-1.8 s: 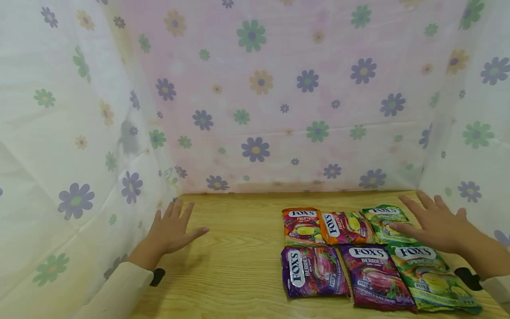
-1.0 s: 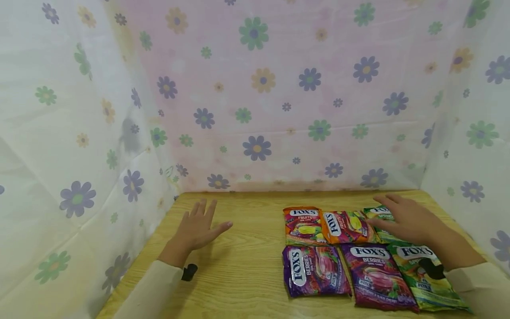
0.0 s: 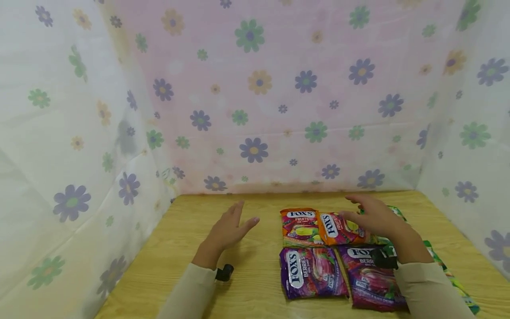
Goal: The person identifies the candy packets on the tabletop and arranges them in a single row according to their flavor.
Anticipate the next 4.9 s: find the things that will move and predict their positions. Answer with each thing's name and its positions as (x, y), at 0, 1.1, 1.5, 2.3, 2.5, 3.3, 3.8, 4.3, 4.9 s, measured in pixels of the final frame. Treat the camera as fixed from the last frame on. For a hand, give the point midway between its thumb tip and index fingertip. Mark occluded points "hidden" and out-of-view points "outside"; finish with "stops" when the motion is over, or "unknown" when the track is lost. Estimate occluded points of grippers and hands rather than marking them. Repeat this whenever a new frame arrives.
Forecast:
orange Fox's Fruits candy packet: (301, 228) (301, 228) (301, 228) (301, 228) (299, 228) (292, 228) (293, 228) (289, 225) (274, 219)
left hand: (245, 209) (277, 212) (280, 215) (277, 215) (276, 215) (266, 215) (267, 213) (264, 209) (250, 204)
right hand: (337, 204) (307, 218) (305, 225) (299, 232) (298, 233) (299, 227) (300, 224) (296, 218) (279, 213)

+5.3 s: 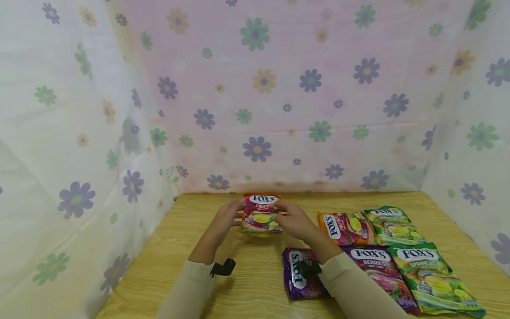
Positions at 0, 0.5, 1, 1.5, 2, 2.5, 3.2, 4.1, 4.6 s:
orange Fox's Fruits candy packet: (261, 214) (241, 214) (220, 216) (211, 218) (209, 222) (210, 221) (210, 221) (214, 223) (214, 223)
left hand: (239, 199) (220, 198) (198, 199) (188, 202) (187, 206) (189, 209) (191, 210) (202, 201) (211, 198)
right hand: (268, 209) (251, 211) (229, 214) (219, 219) (218, 222) (218, 220) (218, 224) (229, 212) (245, 208)

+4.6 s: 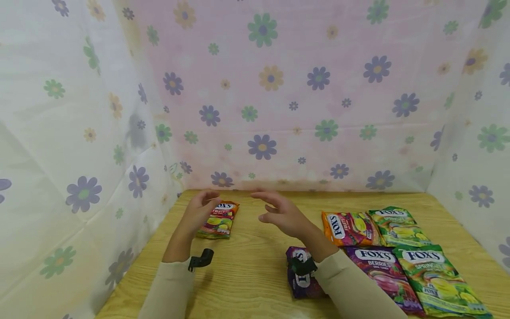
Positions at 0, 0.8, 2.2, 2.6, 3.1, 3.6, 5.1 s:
left hand: (215, 195) (237, 198) (287, 219) (320, 227) (342, 224) (344, 233) (337, 236)
right hand: (250, 206) (297, 200) (345, 187) (350, 186) (348, 189) (344, 197) (343, 215)

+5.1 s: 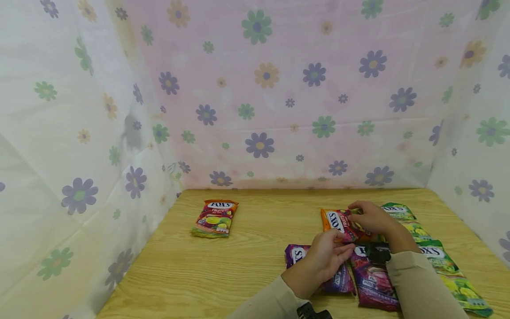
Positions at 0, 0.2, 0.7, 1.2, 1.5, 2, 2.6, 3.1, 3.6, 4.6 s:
orange Fox's Fruits candy packet: (347, 225) (347, 226) (348, 225) (348, 224) (349, 223) (347, 218) (347, 210) (343, 205) (335, 198) (324, 188)
left hand: (335, 234) (335, 234) (337, 234) (340, 235) (340, 236) (340, 233) (336, 224) (330, 216) (315, 203) (298, 192)
right hand: (342, 212) (343, 213) (345, 211) (345, 209) (345, 210) (345, 202) (345, 195) (344, 192) (341, 187) (334, 183)

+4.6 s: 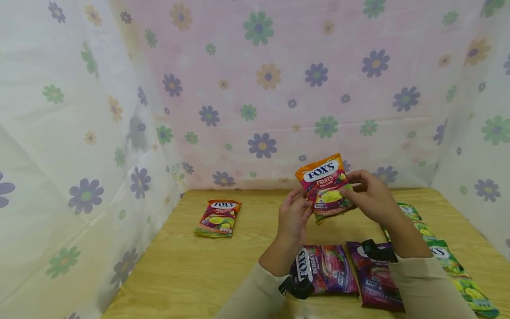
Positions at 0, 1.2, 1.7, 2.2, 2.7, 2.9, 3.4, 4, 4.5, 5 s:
orange Fox's Fruits candy packet: (326, 188) (287, 184) (272, 180) (261, 184) (256, 191) (255, 194) (253, 200) (252, 209) (252, 215) (252, 216)
left hand: (301, 193) (265, 185) (250, 181) (240, 183) (236, 190) (234, 191) (233, 192) (232, 197) (233, 200) (232, 205)
right hand: (337, 183) (300, 179) (285, 178) (274, 186) (267, 195) (265, 198) (263, 203) (262, 209) (261, 215) (260, 216)

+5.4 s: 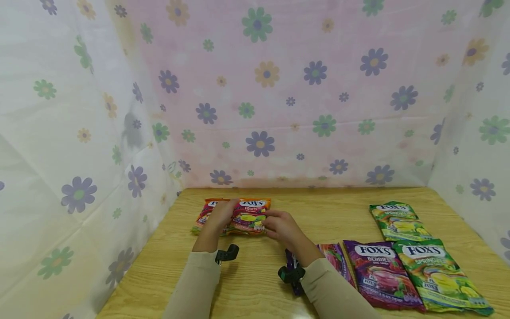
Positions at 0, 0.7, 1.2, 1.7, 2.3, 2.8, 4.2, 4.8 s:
purple Fox's Berries candy packet: (331, 260) (331, 260) (331, 260) (331, 260) (331, 260) (321, 269) (315, 264) (312, 255)
left hand: (234, 204) (238, 199) (247, 199) (266, 213) (296, 244) (296, 258) (283, 257) (281, 241)
right hand: (258, 215) (259, 216) (268, 219) (287, 225) (308, 231) (312, 235) (313, 241) (313, 240)

